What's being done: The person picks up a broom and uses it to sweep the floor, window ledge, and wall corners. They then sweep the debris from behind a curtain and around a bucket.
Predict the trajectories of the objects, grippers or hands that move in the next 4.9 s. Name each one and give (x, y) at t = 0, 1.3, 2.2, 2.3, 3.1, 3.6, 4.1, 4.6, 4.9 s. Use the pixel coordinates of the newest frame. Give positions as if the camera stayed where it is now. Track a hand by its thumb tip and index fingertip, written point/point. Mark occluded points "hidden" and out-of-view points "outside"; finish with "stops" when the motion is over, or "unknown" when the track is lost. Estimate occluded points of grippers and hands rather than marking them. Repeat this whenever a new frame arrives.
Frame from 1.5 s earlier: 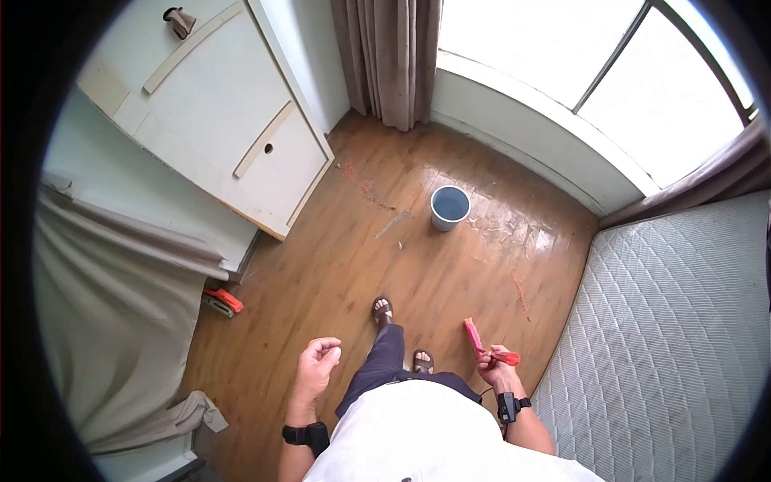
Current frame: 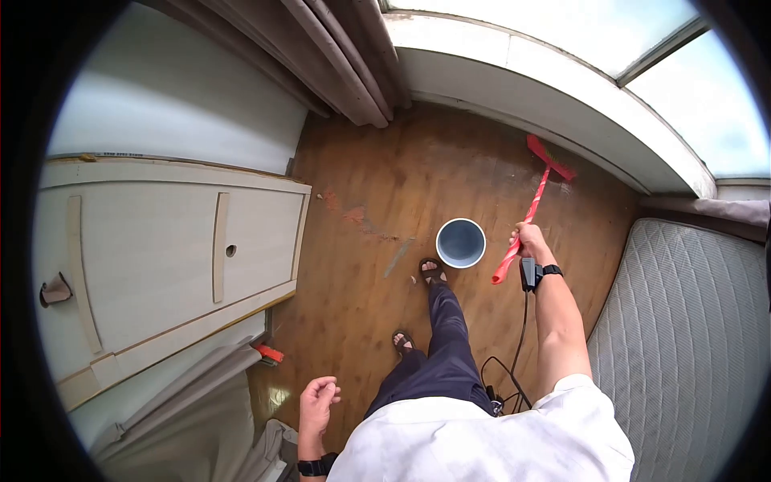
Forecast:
red broom with pink head: (534, 207) (366, 276) (321, 342) (310, 356) (283, 232) (295, 221) (276, 162) (265, 150) (260, 155)
left hand: (330, 385)/(333, 381) (336, 391)/(333, 384) (301, 430)/(298, 420) (296, 443)/(293, 433) (291, 326)/(294, 320) (292, 321)/(298, 317) (281, 238)/(285, 237) (240, 203)/(245, 206) (236, 204)/(240, 209)
right hand: (515, 224)/(514, 228) (369, 340)/(370, 333) (330, 365)/(331, 369) (321, 379)/(322, 383) (294, 264)/(300, 274) (310, 273)/(316, 279) (291, 194)/(297, 199) (272, 167)/(274, 173) (272, 169)/(273, 175)

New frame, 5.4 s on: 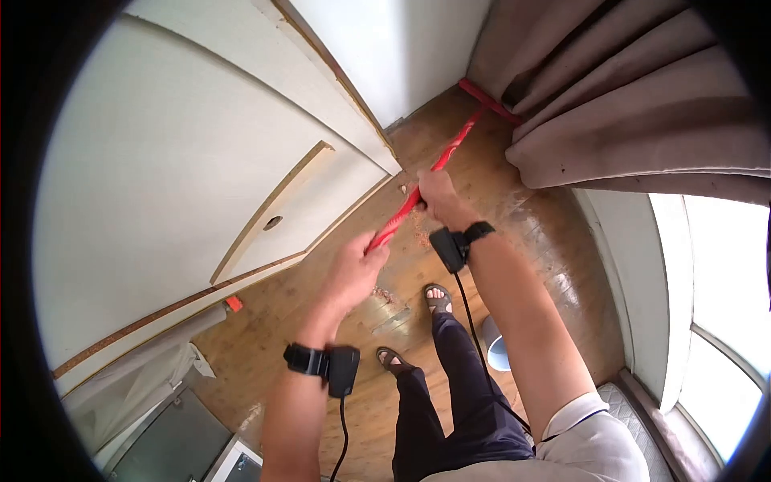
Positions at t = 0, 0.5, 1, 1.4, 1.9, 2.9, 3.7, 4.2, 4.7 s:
red broom with pink head: (447, 154) (468, 151) (466, 194) (479, 229) (462, 195) (530, 292) (569, 321) (480, 310) (368, 404)
left hand: (385, 254)/(386, 251) (402, 248)/(402, 242) (385, 295)/(383, 278) (390, 323)/(392, 309) (400, 299)/(402, 301) (431, 422)/(428, 413) (495, 405)/(488, 396) (408, 426)/(403, 421) outside
right hand: (422, 170)/(418, 184) (439, 168)/(434, 180) (440, 208)/(434, 216) (445, 239)/(441, 247) (429, 215)/(431, 230) (470, 327)/(464, 335) (530, 337)/(524, 342) (432, 334)/(428, 341) (367, 437)/(373, 444)

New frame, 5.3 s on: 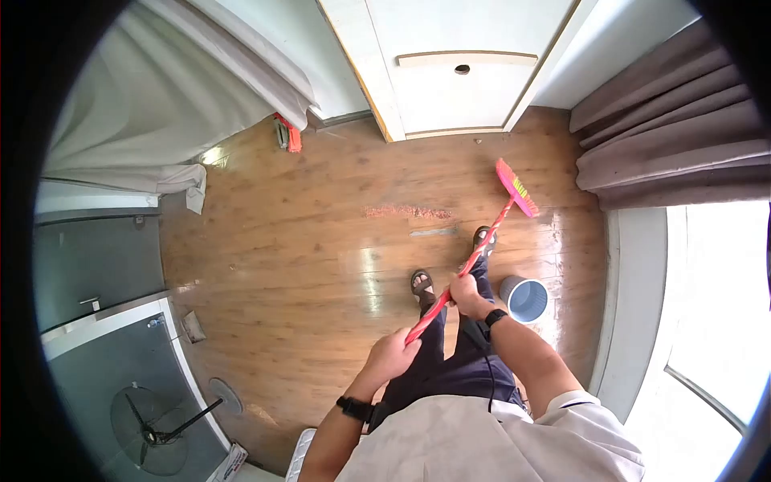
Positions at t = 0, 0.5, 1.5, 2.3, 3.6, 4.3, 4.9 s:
red broom with pink head: (478, 251) (433, 286) (396, 346) (389, 364) (462, 218) (409, 183) (455, 146)
left hand: (418, 342)/(413, 338) (386, 404)/(381, 397) (349, 436)/(347, 430) (336, 438)/(332, 434) (425, 337)/(417, 333) (376, 278)/(377, 284) (353, 240)/(358, 242)
right hand: (449, 274)/(447, 286) (396, 331)/(400, 342) (368, 361)/(367, 372) (367, 370)/(367, 374) (428, 264)/(430, 273) (384, 241)/(390, 242) (393, 198)/(394, 208)

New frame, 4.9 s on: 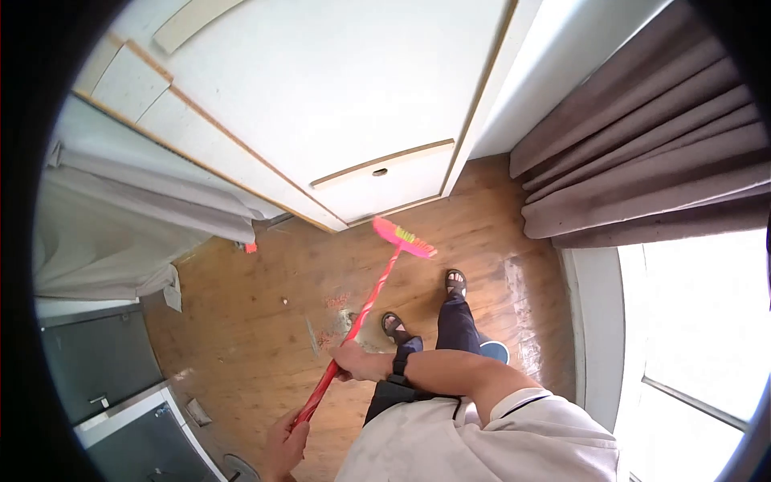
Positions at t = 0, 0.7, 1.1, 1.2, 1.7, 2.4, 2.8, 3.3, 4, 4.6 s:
red broom with pink head: (370, 301) (516, 227) (535, 225) (531, 228) (545, 228) (531, 227) (538, 242) (553, 242) (532, 305) (562, 331)
left hand: (303, 424)/(308, 417) (512, 272)/(507, 270) (487, 267)/(483, 270) (483, 266)/(479, 269) (441, 301)/(439, 306) (421, 326)/(412, 328) (401, 319)/(400, 325) (355, 336)/(356, 342) (382, 339)/(381, 339) (395, 363)/(395, 366)
right hand: (330, 351)/(333, 361) (518, 257)/(519, 256) (543, 258)/(543, 261) (540, 263)/(542, 263) (559, 266)/(559, 272) (545, 263)/(546, 267) (557, 299)/(558, 303) (562, 361)/(560, 366) (527, 376)/(516, 388) (522, 430)/(515, 440)

